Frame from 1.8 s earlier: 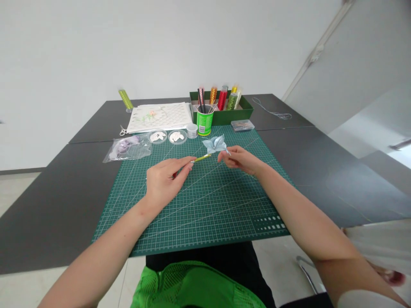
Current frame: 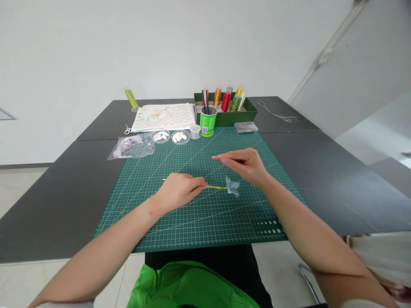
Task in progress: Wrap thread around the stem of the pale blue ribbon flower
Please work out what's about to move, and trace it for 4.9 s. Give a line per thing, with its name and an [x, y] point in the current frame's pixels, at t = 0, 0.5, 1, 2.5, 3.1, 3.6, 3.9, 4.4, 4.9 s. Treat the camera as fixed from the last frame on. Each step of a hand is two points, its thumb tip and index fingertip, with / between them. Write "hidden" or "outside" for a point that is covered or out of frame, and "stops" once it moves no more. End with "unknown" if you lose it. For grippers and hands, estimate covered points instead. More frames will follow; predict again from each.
pale blue ribbon flower with stem: [229, 187] [233, 183] [214, 152] [230, 186] [230, 169] [221, 154] [218, 151] [212, 145] [211, 143]
thin green thread: [210, 172] [209, 171] [201, 168] [210, 171] [209, 170] [205, 171] [203, 171] [199, 172] hidden
left hand: [203, 186]/[203, 187] [206, 184]/[207, 182] [193, 166]/[197, 161] [205, 187]/[207, 188] [207, 182]/[209, 177] [203, 174]/[203, 165] [202, 171]/[202, 163] [198, 166]/[197, 158] [194, 164]/[197, 160]
right hand: [220, 160]/[212, 159] [213, 161]/[209, 161] [207, 175]/[202, 176] [218, 160]/[210, 158] [214, 163]/[210, 163] [211, 171]/[207, 172] [210, 174]/[206, 176] [207, 180]/[202, 182] [209, 169]/[205, 174]

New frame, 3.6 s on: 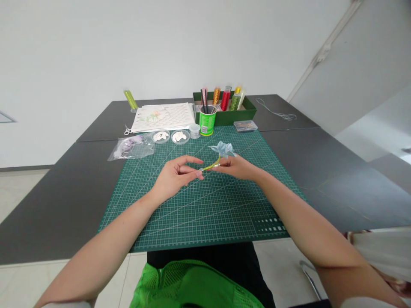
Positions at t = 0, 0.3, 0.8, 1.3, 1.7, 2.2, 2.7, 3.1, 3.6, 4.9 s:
pale blue ribbon flower with stem: [221, 153] [217, 150] [212, 144] [211, 142] [215, 149] [212, 146] [221, 162] [227, 179] [238, 189] [209, 139]
thin green thread: [205, 170] [203, 170] [200, 171] hidden hidden hidden [203, 170] [210, 169] [216, 168] [200, 166]
left hand: [203, 173]/[203, 164] [202, 170]/[201, 162] [198, 165]/[197, 157] [194, 163]/[197, 159] [196, 166]/[199, 162] [193, 164]/[197, 161] [196, 170]/[197, 168] [203, 179]/[204, 178] [209, 189]/[212, 188] [197, 161]/[197, 151]
right hand: [211, 169]/[207, 171] [210, 173]/[206, 175] [207, 179]/[202, 181] [209, 168]/[205, 173] [218, 154]/[217, 145] [204, 175]/[195, 173] [217, 179]/[203, 178] [223, 169]/[211, 167] [220, 154]/[213, 154] [207, 172]/[203, 174]

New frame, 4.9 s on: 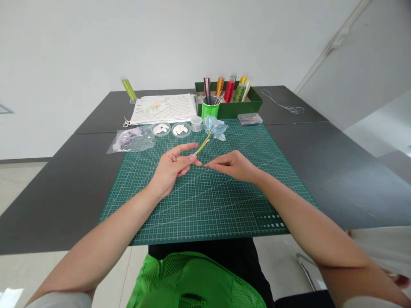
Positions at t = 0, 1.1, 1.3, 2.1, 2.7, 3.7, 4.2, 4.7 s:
pale blue ribbon flower with stem: [212, 132] [205, 134] [208, 137] [217, 156] [231, 179] [208, 133] [207, 132] [210, 136]
thin green thread: [201, 160] [200, 174] [202, 175] [204, 171] [211, 160] hidden hidden hidden
left hand: [198, 156]/[199, 145] [189, 153]/[190, 149] [189, 155]/[191, 152] [195, 163]/[195, 162] [207, 177]/[207, 179] [186, 151]/[190, 145] [187, 151]/[191, 146] [189, 154]/[194, 149]
right hand: [209, 167]/[205, 169] [212, 198]/[209, 200] [216, 198]/[210, 200] [220, 182]/[210, 181] [222, 148]/[212, 145] [208, 177]/[195, 171] [223, 144]/[227, 136] [202, 176]/[192, 172]

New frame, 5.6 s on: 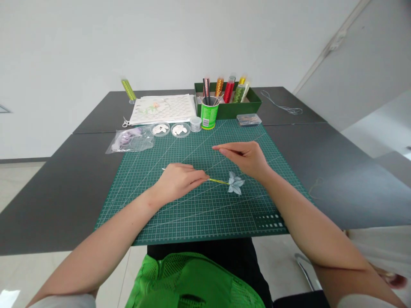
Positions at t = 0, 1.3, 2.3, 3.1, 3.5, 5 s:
pale blue ribbon flower with stem: [232, 183] [206, 134] [228, 176] [232, 164] [215, 142] [184, 119]
thin green thread: [211, 163] [193, 163] [207, 164] hidden hidden [193, 148]
left hand: [206, 179]/[206, 180] [183, 150]/[184, 143] [204, 175]/[203, 174] [201, 169]/[205, 163] [190, 156]/[194, 150] [171, 143]/[174, 136]
right hand: [219, 150]/[212, 150] [203, 179]/[198, 180] [226, 153]/[208, 156] [223, 143]/[209, 160] [215, 154]/[199, 167] [211, 151]/[212, 163]

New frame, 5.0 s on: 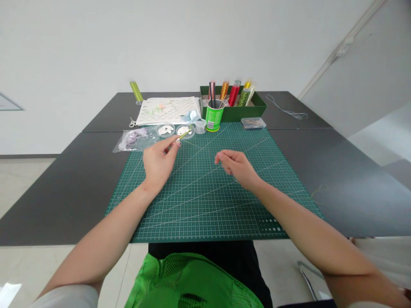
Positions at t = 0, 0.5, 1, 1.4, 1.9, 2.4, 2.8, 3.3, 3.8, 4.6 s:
pale blue ribbon flower with stem: [191, 121] [184, 116] [208, 130] [211, 138] [213, 141] [219, 151] [237, 172] [241, 173] [212, 139] [234, 174]
thin green thread: [198, 149] [261, 133] hidden hidden hidden [206, 163] [216, 159] [214, 163] [199, 158] [215, 163]
left hand: [177, 143]/[180, 138] [173, 139]/[175, 133] [188, 149]/[193, 143] [193, 153]/[199, 147] [194, 156]/[197, 151] [198, 160]/[196, 161] [211, 174]/[208, 175] [210, 175]/[211, 174] [189, 152]/[191, 151] [210, 173]/[206, 175]
right hand: [216, 153]/[217, 164] [325, 119]/[309, 132] [364, 127]/[355, 132] [198, 162]/[193, 139] [209, 165]/[201, 160] [214, 176]/[211, 173] [223, 146]/[225, 151] [213, 153]/[214, 155] [205, 168]/[205, 171] [223, 155]/[221, 158]

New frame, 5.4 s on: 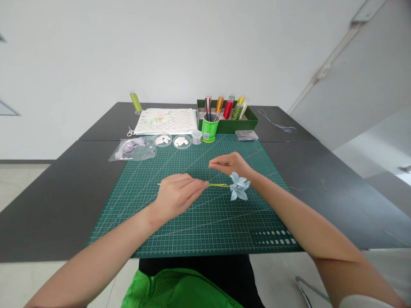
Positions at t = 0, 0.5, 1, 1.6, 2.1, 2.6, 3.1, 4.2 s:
pale blue ribbon flower with stem: [234, 186] [209, 152] [210, 157] [230, 188] [236, 197] [240, 196] [222, 165] [232, 191]
thin green thread: [209, 175] [194, 170] [197, 172] [211, 177] [214, 178] [213, 178] [200, 173] [212, 178]
left hand: [205, 187]/[206, 186] [185, 164]/[186, 163] [188, 168]/[187, 168] [205, 187]/[202, 188] [209, 193]/[204, 195] [207, 193]/[209, 194] [188, 173]/[192, 172] [206, 188]/[201, 190]
right hand: [209, 166]/[209, 170] [201, 182]/[196, 181] [211, 180]/[205, 179] [222, 171]/[215, 172] [220, 167]/[218, 167] [216, 167]/[211, 167] [207, 178]/[209, 180] [219, 171]/[219, 172]

